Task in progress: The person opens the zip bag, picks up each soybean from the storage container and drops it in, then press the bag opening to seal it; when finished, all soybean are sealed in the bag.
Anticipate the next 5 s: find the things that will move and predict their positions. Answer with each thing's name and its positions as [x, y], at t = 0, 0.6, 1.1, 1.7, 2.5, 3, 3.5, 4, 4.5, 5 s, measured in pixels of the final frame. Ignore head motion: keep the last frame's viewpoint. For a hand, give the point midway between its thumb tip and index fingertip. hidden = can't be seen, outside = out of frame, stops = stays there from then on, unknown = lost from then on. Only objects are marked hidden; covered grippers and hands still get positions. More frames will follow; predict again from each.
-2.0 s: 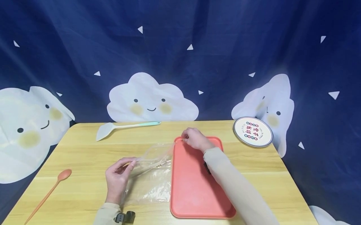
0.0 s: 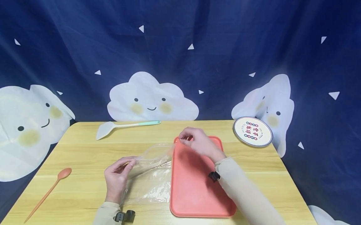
small yellow soybean: [179, 139] [162, 148] [155, 154] hidden hidden hidden hidden hidden hidden hidden
small yellow soybean: hidden [223, 156] [223, 156] hidden hidden hidden [215, 154] [193, 146] [164, 146] [155, 153]
right hand: [178, 141] [160, 148] [153, 155] [186, 140] [219, 156] [221, 156] [213, 154] [191, 147] [162, 146] [153, 153]

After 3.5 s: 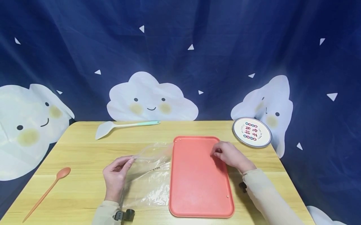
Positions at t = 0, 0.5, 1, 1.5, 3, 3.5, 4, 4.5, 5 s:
small yellow soybean: [214, 154] [193, 146] [164, 146] [154, 153] hidden hidden hidden hidden hidden
small yellow soybean: [228, 197] [228, 197] hidden hidden hidden hidden hidden [211, 177] [195, 160]
right hand: [212, 154] [190, 147] [162, 146] [152, 153] [222, 187] [226, 196] [224, 194] [210, 181] [193, 162]

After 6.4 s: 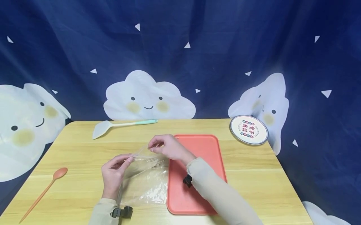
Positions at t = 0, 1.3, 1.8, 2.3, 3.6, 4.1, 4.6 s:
small yellow soybean: hidden hidden hidden [181, 139] [168, 143] [152, 148] [152, 148]
right hand: [148, 149] [176, 140] [178, 139] [180, 141] [166, 143] [151, 148] [151, 148]

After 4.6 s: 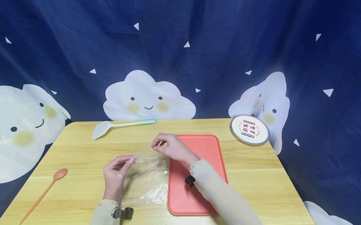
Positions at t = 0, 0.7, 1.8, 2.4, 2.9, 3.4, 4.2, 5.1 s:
small yellow soybean: hidden hidden hidden hidden [177, 138] [179, 138] [157, 147] hidden
right hand: [151, 148] [171, 140] [173, 142] [173, 142] [175, 140] [177, 138] [155, 147] [166, 139]

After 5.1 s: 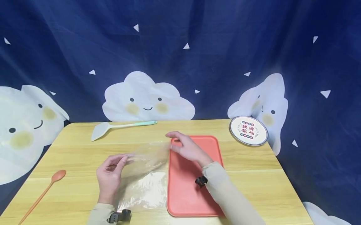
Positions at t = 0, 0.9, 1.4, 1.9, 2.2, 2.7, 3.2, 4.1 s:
clear plastic zip bag: [144, 176] [164, 169] [178, 171] [188, 168] [183, 170] [183, 169] [177, 179] [174, 180]
left hand: [124, 159] [126, 156] [139, 153] [150, 155] [148, 152] [160, 150] [164, 149] [165, 151]
right hand: [165, 140] [192, 144] [210, 145] [220, 143] [219, 143] [197, 135] [169, 149] [168, 149]

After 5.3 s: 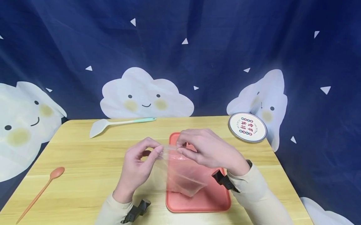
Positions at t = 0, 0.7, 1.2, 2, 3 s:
clear plastic zip bag: [175, 172] [167, 170] [167, 168] [150, 175] [142, 167]
left hand: [161, 149] [139, 149] [135, 148] [113, 149] [125, 137]
right hand: [178, 152] [190, 149] [198, 148] [183, 151] [163, 137]

